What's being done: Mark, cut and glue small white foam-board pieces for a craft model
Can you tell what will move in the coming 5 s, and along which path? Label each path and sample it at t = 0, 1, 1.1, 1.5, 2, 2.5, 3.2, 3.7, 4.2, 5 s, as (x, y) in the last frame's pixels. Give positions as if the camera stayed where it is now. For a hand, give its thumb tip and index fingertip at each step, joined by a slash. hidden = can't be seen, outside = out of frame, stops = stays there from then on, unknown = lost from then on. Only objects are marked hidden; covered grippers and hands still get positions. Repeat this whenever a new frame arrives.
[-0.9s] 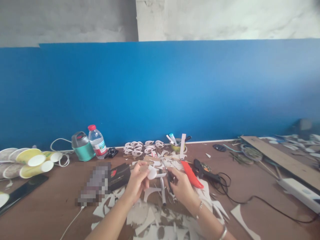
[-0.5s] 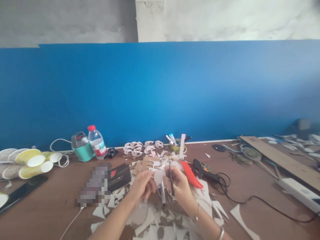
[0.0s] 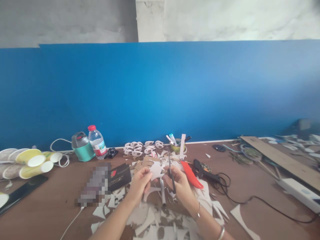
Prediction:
small white foam-board disc: (155, 171) (154, 170) (154, 170) (154, 169) (151, 172) (152, 172) (151, 171) (148, 168) (148, 163) (143, 166)
black-handled scissors: (171, 173) (165, 174) (165, 174) (166, 175) (164, 178) (164, 179) (170, 175) (175, 173) stops
left hand: (153, 172)/(151, 177) (153, 171)/(151, 175) (153, 171)/(150, 174) (151, 170)/(150, 172) (150, 169)/(149, 173) (150, 170)/(150, 172) (149, 168)/(147, 166) (148, 171)/(148, 164) (148, 167)/(146, 176) (149, 168)/(150, 170)
right hand: (162, 176)/(163, 171) (168, 183)/(161, 179) (169, 183)/(161, 178) (171, 182)/(162, 175) (168, 185)/(160, 178) (170, 186)/(161, 178) (167, 176)/(168, 172) (170, 171)/(177, 175) (170, 172)/(175, 176) (171, 171)/(171, 169)

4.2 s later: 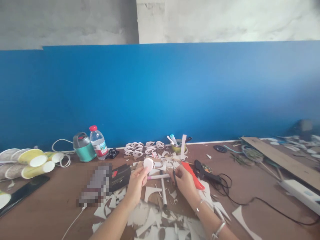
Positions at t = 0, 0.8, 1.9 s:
small white foam-board disc: (149, 164) (144, 166) (153, 172)
black-handled scissors: (174, 175) (175, 175) (165, 183)
left hand: (149, 167)/(147, 177) (150, 168)/(151, 171) (154, 172)/(155, 175)
right hand: (171, 173)/(176, 177) (171, 172)/(172, 169) (162, 187)/(159, 182)

